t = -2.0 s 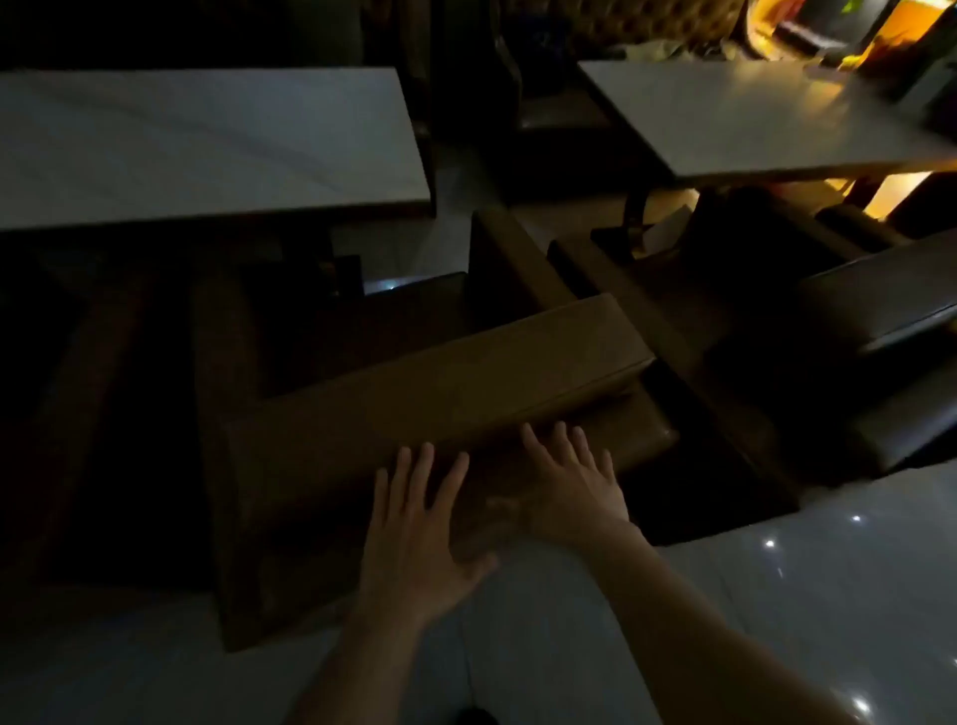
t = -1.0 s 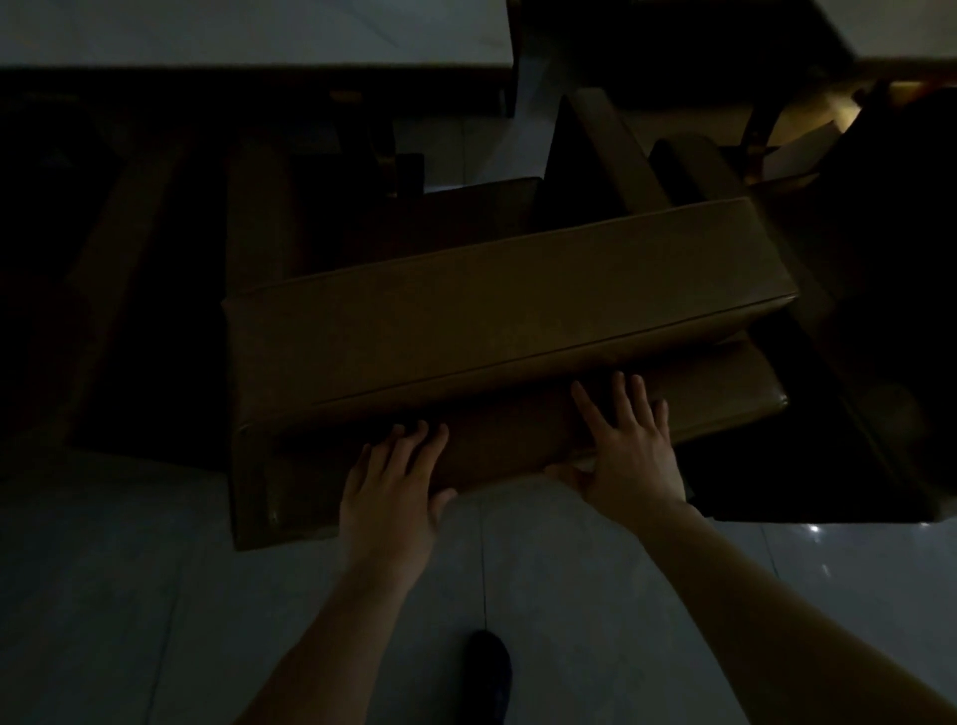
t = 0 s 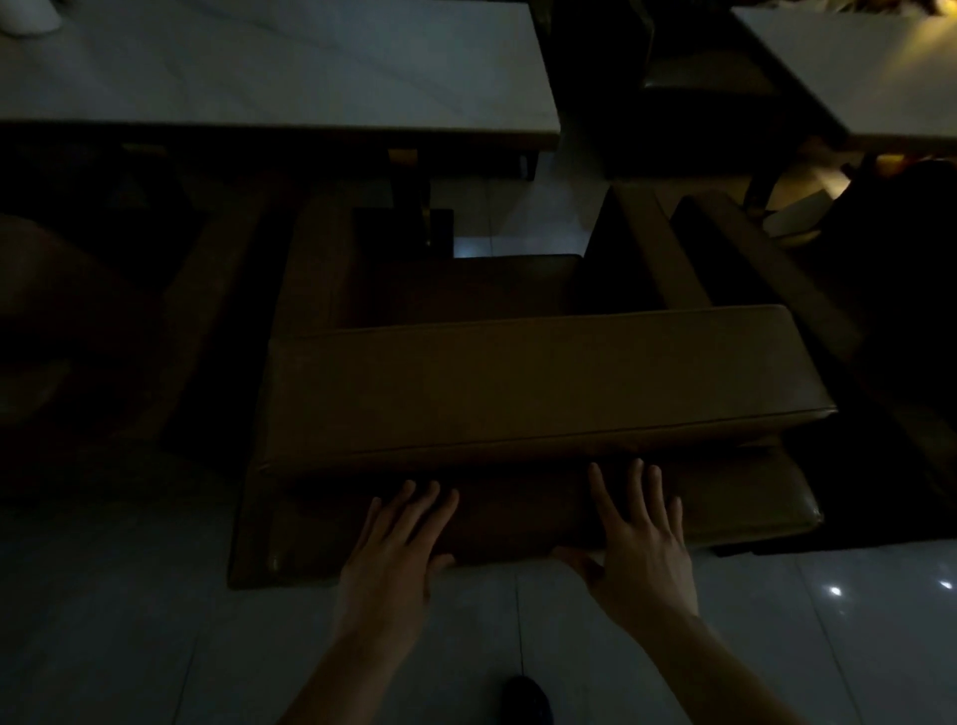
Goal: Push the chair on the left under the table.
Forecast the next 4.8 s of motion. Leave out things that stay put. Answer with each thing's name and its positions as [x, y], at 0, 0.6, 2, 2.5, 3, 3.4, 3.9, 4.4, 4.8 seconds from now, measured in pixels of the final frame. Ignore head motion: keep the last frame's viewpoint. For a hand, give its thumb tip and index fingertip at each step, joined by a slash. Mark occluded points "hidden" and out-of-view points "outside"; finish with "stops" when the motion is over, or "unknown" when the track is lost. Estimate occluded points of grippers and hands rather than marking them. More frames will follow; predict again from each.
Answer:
brown leather armchair: [531, 386] [525, 318] [609, 325] stops
brown leather armchair: [875, 336] [875, 336] [875, 336] [875, 336] [875, 336] [856, 324] [878, 326] [909, 346] [874, 310]
left hand: [452, 564]/[452, 497] [449, 440]/[451, 389] outside outside outside outside outside outside outside
right hand: [554, 543]/[599, 462] [541, 432]/[581, 369] outside outside outside outside outside outside outside

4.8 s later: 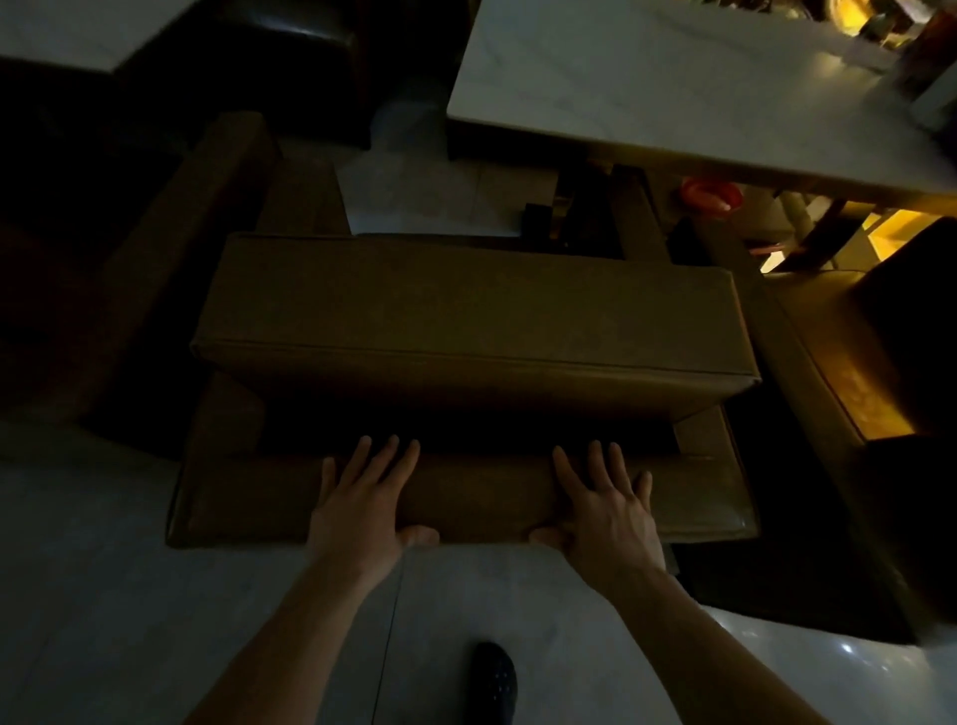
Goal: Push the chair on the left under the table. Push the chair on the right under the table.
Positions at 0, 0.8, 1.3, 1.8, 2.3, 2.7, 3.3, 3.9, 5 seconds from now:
brown leather armchair: [478, 321] [474, 278] outside stops
brown leather armchair: [890, 426] [890, 426] [890, 426] [890, 426] [890, 426] [890, 426] outside outside outside
left hand: [444, 524]/[413, 432] [462, 466]/[426, 373] [804, 613]/[744, 395] outside outside outside outside outside outside
right hand: [528, 522]/[561, 438] [547, 460]/[576, 376] outside outside outside outside outside outside outside

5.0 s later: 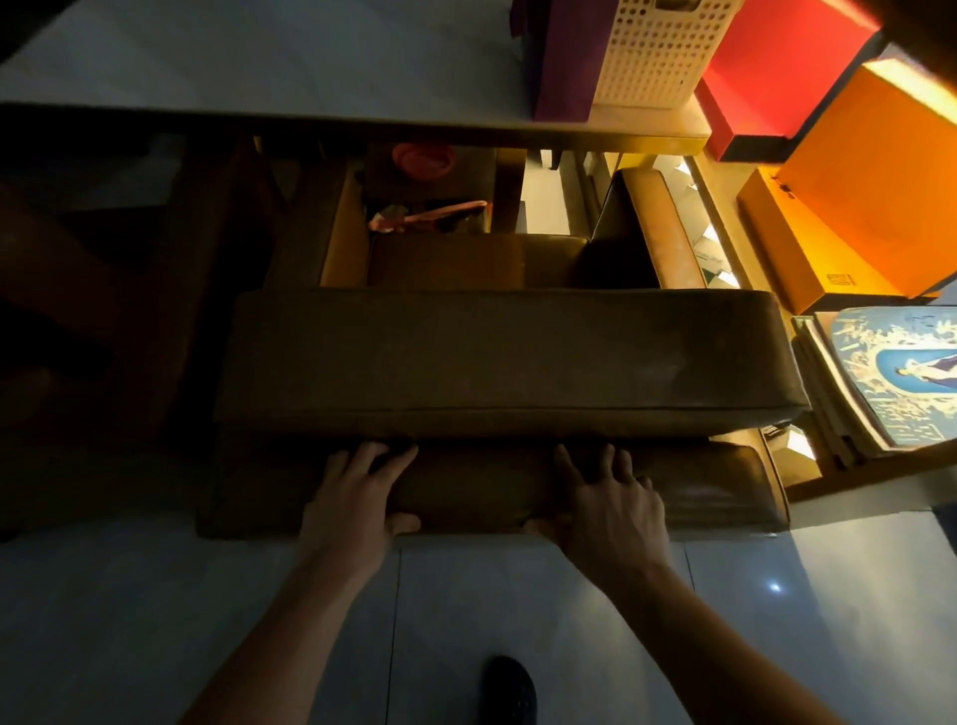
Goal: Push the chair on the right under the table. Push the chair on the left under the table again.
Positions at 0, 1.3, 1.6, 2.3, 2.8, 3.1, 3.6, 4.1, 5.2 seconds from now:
brown leather armchair: [508, 359] [513, 302] [512, 313] [511, 322] [512, 320] [511, 329] [527, 330] stops
left hand: [423, 508]/[414, 436] [436, 442]/[423, 379] [432, 443]/[420, 382] [424, 456]/[412, 394] [425, 456]/[413, 392] [425, 453]/[416, 389] [406, 473]/[384, 401] [65, 522]/[64, 412] outside
right hand: [522, 519]/[560, 439] [529, 442]/[560, 375] [524, 445]/[560, 379] [518, 459]/[554, 392] [517, 459]/[553, 391] [517, 459]/[553, 388] [512, 464]/[544, 402] [222, 506]/[272, 404] outside

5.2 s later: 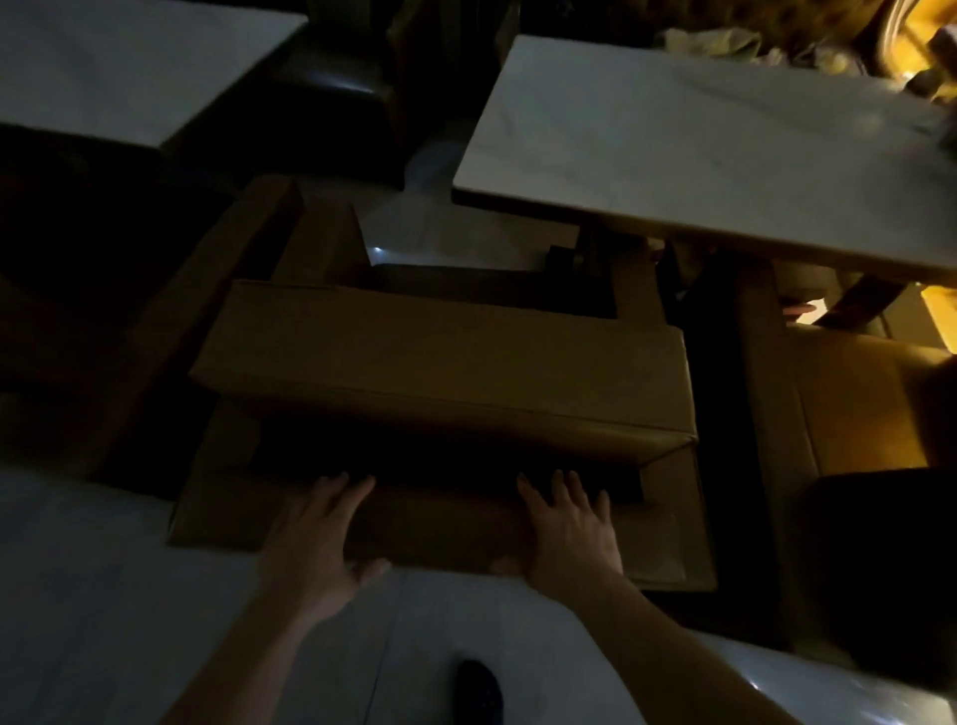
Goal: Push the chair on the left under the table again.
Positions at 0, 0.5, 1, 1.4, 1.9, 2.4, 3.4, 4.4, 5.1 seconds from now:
brown leather armchair: [456, 374] [447, 359] [461, 393] [462, 381] [466, 345] [471, 347] [475, 367] stops
left hand: [393, 552]/[367, 466] [374, 549]/[368, 467] [336, 591]/[333, 504] [336, 574]/[339, 489] [341, 532]/[344, 452] [344, 517]/[349, 440] [267, 509]/[290, 432] outside outside
right hand: [493, 560]/[522, 468] [484, 561]/[525, 479] [445, 629]/[506, 541] [445, 612]/[503, 524] [441, 563]/[498, 489] [447, 550]/[498, 472] [394, 535]/[437, 516] outside outside

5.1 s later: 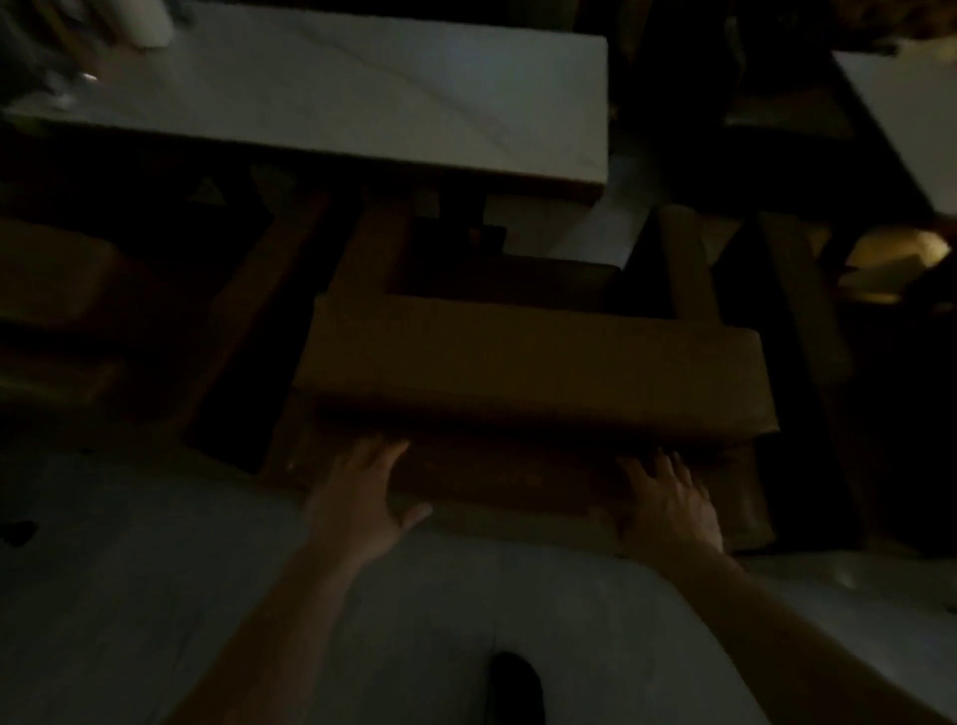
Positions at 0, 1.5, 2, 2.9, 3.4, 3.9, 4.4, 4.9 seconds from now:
brown leather armchair: [531, 366] [525, 380] [522, 349] [567, 384] [559, 380] [558, 363] [555, 359] [547, 360]
left hand: [430, 499]/[402, 431] [404, 491]/[397, 431] [416, 453]/[405, 395] [348, 485]/[343, 434] [337, 467]/[333, 415] [347, 454]/[339, 405] [348, 453]/[340, 404] [348, 453]/[342, 398]
right hand: [590, 504]/[620, 447] [547, 520]/[599, 466] [552, 480]/[598, 420] [420, 493]/[468, 442] [408, 473]/[455, 432] [423, 466]/[461, 426] [420, 463]/[460, 422] [427, 470]/[460, 419]

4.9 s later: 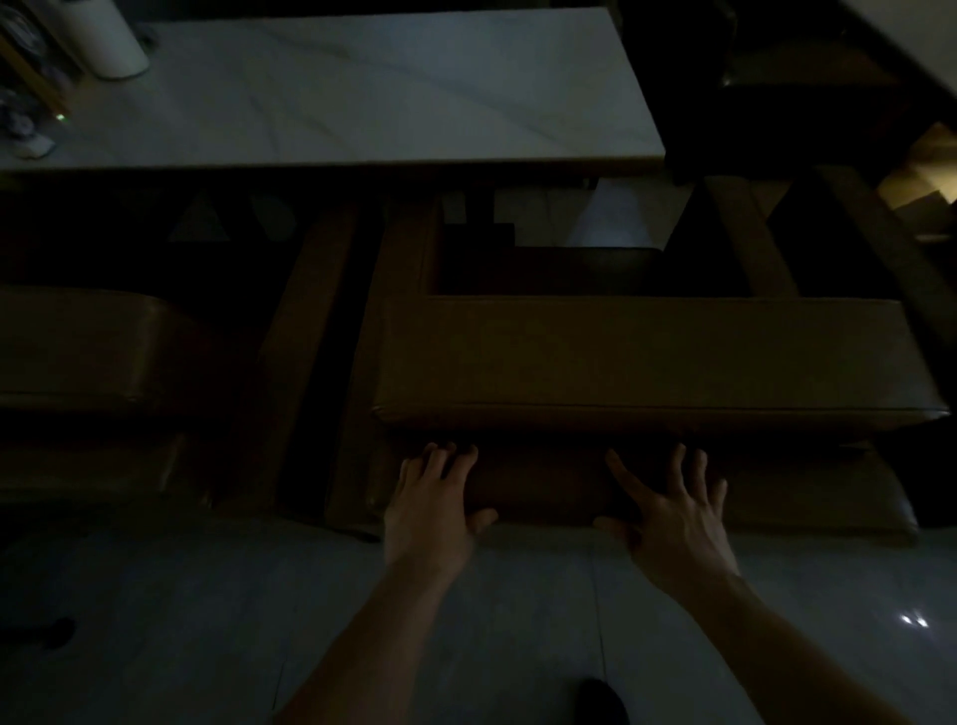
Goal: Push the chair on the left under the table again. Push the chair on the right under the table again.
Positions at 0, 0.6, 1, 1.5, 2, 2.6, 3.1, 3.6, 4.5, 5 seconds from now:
brown leather armchair: [643, 359] [586, 357] stops
brown leather armchair: [897, 262] [897, 262] [897, 262] [897, 262] [897, 262] [897, 262] outside outside outside outside
left hand: [496, 505]/[473, 441] [545, 577]/[497, 477] outside/[675, 517] outside outside outside outside outside outside outside
right hand: [598, 512]/[616, 445] [692, 614]/[696, 511] outside outside outside outside outside outside outside outside

